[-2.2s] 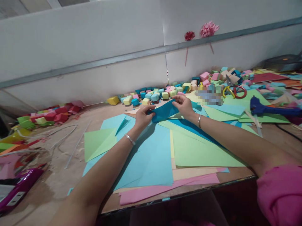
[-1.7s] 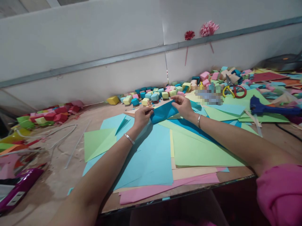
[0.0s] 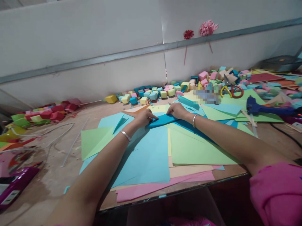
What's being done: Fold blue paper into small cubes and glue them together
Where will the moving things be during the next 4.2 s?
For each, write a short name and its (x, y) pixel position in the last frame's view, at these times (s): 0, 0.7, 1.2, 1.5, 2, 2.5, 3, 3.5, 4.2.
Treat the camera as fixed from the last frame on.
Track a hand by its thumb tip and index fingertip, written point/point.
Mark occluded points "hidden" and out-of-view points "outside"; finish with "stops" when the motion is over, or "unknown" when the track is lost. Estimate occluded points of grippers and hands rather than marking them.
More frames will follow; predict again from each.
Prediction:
left hand: (154, 120)/(157, 120) (164, 120)/(157, 121) (160, 126)/(161, 121) (154, 129)/(158, 128) (156, 127)/(165, 127) (160, 123)/(164, 122) (161, 125)/(165, 120) stops
right hand: (171, 113)/(166, 114) (171, 112)/(166, 114) (170, 112)/(166, 114) (170, 112)/(166, 114) (170, 112)/(166, 114) (171, 112)/(166, 114) (163, 124)/(161, 109) (175, 118)/(167, 106) (179, 118)/(170, 112)

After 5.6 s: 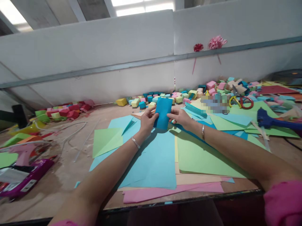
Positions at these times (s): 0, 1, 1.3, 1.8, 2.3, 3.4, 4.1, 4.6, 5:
dark blue paper square: (163, 114) (173, 119) (171, 121) (170, 123) (172, 121) (163, 112) (166, 107) (160, 106) (160, 107)
left hand: (160, 113)/(157, 107) (158, 113)/(159, 113) (163, 120)/(166, 114) (168, 125)/(172, 123) (170, 123)/(172, 116) (161, 114)/(156, 109) (160, 112)/(160, 108) (156, 114)/(153, 112) (158, 114)/(156, 111)
right hand: (167, 117)/(168, 117) (175, 111)/(175, 112) (169, 115)/(168, 115) (170, 116)/(169, 118) (175, 112)/(174, 113) (172, 112)/(170, 105) (176, 110)/(174, 105) (170, 118)/(168, 119) (169, 118)/(168, 121)

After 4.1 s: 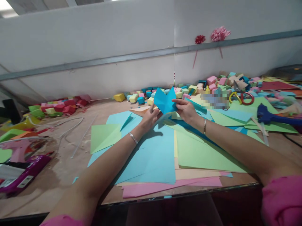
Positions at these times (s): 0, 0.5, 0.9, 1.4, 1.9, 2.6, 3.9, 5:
dark blue paper square: (166, 102) (159, 101) (159, 103) (157, 103) (161, 104) (157, 122) (155, 133) (156, 134)
left hand: (159, 107)/(159, 103) (155, 110)/(152, 107) (157, 109)/(155, 106) (156, 110)/(154, 107) (158, 110)/(153, 107) (144, 100)/(155, 106) (156, 157)/(159, 151) (155, 153)/(154, 158)
right hand: (176, 106)/(173, 101) (170, 114)/(167, 115) (168, 113)/(167, 117) (170, 112)/(167, 113) (171, 104)/(172, 104) (170, 119)/(168, 123) (163, 137)/(170, 138) (164, 136)/(170, 138)

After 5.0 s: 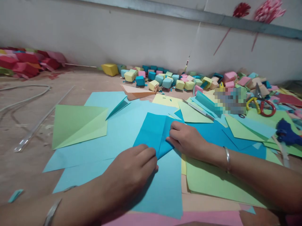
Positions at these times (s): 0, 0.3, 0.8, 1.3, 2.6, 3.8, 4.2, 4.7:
dark blue paper square: (158, 135) (158, 134) (158, 134) (158, 135) (159, 135) (146, 127) (161, 131) (159, 130)
left hand: (155, 166)/(153, 170) (159, 164)/(164, 150) (159, 166)/(162, 159) (160, 170)/(160, 161) (163, 172)/(166, 163) (150, 145)/(148, 146) (150, 149)/(154, 150) (154, 158)/(152, 157)
right hand: (167, 137)/(174, 141) (167, 137)/(174, 141) (167, 137)/(174, 141) (164, 144)/(173, 143) (169, 146)/(178, 144) (176, 132)/(165, 129) (175, 154)/(174, 151) (171, 136)/(177, 139)

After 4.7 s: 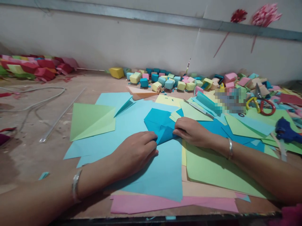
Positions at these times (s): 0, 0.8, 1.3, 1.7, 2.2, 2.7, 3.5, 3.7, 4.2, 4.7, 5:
dark blue paper square: (161, 126) (161, 126) (161, 126) (161, 126) (162, 125) (162, 125) (155, 126) (154, 126) (160, 129) stops
left hand: (157, 150)/(155, 150) (157, 148)/(154, 149) (159, 146)/(161, 141) (160, 150)/(160, 144) (163, 153)/(161, 145) (163, 153)/(160, 147) (138, 135)/(142, 137) (148, 134)/(145, 133) (153, 136)/(150, 136) (153, 141)/(152, 140) (153, 149)/(150, 152)
right hand: (172, 132)/(178, 135) (170, 131)/(176, 133) (170, 131)/(176, 132) (168, 133)/(174, 130) (179, 133)/(180, 128) (181, 133)/(180, 131) (180, 123)/(173, 124) (176, 129)/(168, 127) (174, 139)/(171, 140) (168, 141)/(171, 143) (167, 135)/(175, 136)

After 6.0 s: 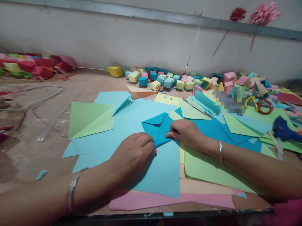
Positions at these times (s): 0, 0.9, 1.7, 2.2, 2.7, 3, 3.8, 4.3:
dark blue paper square: (159, 127) (159, 127) (160, 127) (161, 128) (161, 126) (161, 128) (151, 128) (153, 125)
left hand: (156, 150)/(151, 153) (160, 153)/(158, 148) (162, 161)/(166, 143) (160, 162)/(152, 154) (168, 160)/(170, 143) (161, 155)/(154, 155) (155, 144)/(147, 138) (152, 137)/(152, 138)
right hand: (165, 135)/(175, 135) (165, 134)/(176, 134) (167, 137)/(173, 133) (181, 134)/(175, 132) (181, 134)/(175, 133) (180, 134)/(175, 133) (175, 123)/(169, 124) (170, 137)/(166, 128)

